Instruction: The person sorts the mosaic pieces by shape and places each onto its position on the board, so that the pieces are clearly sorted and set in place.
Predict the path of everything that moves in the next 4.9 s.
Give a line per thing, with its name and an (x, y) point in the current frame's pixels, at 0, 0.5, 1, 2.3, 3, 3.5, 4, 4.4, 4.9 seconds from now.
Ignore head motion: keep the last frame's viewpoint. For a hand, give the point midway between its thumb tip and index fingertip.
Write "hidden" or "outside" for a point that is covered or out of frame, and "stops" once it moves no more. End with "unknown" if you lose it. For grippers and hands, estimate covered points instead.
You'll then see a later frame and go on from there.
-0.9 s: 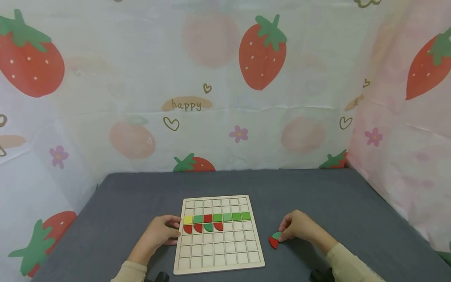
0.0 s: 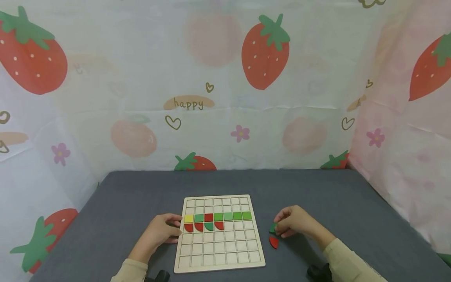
green quarter-circle mosaic piece: (273, 229) (267, 224) (258, 222) (243, 220) (233, 222) (230, 224) stops
right hand: (268, 221) (262, 216) (254, 213) (239, 211) (231, 213) (228, 215) (227, 217) (228, 218) (237, 212)

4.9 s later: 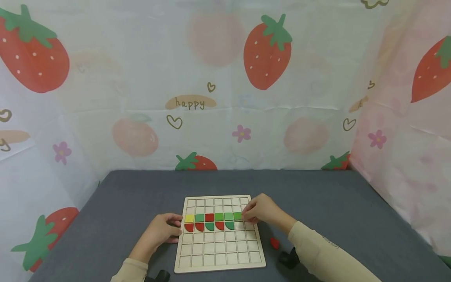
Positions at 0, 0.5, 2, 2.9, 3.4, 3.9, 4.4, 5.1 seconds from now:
red quarter-circle mosaic piece: (275, 243) (275, 243) (273, 244) (270, 244) (256, 229) (245, 225) (241, 224) (240, 225)
right hand: (238, 212) (256, 216) (269, 235) (267, 235) (253, 219) (242, 215) (238, 215) (238, 216)

